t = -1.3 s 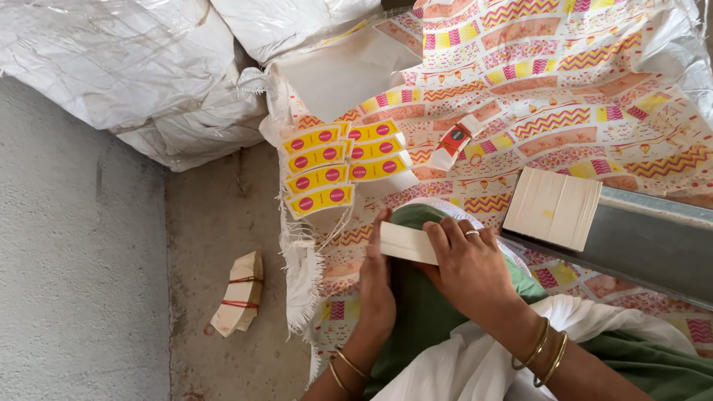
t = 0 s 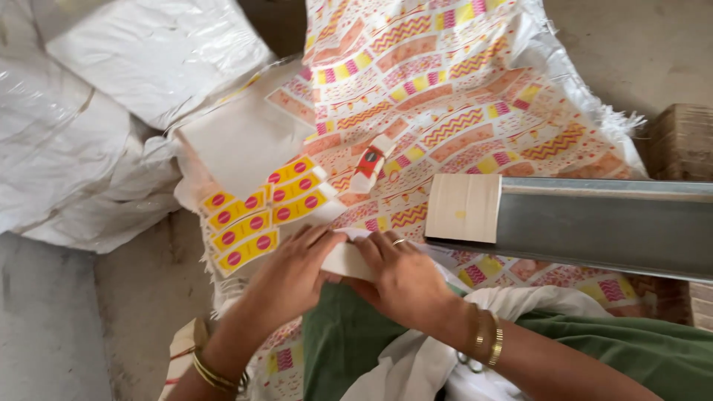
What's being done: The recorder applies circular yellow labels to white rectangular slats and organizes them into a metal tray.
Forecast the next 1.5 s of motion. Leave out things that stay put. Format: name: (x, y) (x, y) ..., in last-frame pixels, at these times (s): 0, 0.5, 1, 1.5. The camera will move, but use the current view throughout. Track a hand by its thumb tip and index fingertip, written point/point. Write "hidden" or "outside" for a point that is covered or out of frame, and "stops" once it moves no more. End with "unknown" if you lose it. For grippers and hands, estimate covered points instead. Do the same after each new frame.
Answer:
small stack of white slats: (349, 257) (532, 191) (513, 196) (513, 196)
left hand: (334, 273)/(344, 234) (493, 175)/(495, 150) (520, 226)/(507, 178) (527, 230)/(527, 181)
right hand: (349, 282)/(360, 241) (520, 199)/(546, 204) (528, 179)/(529, 181) (526, 177)/(518, 173)

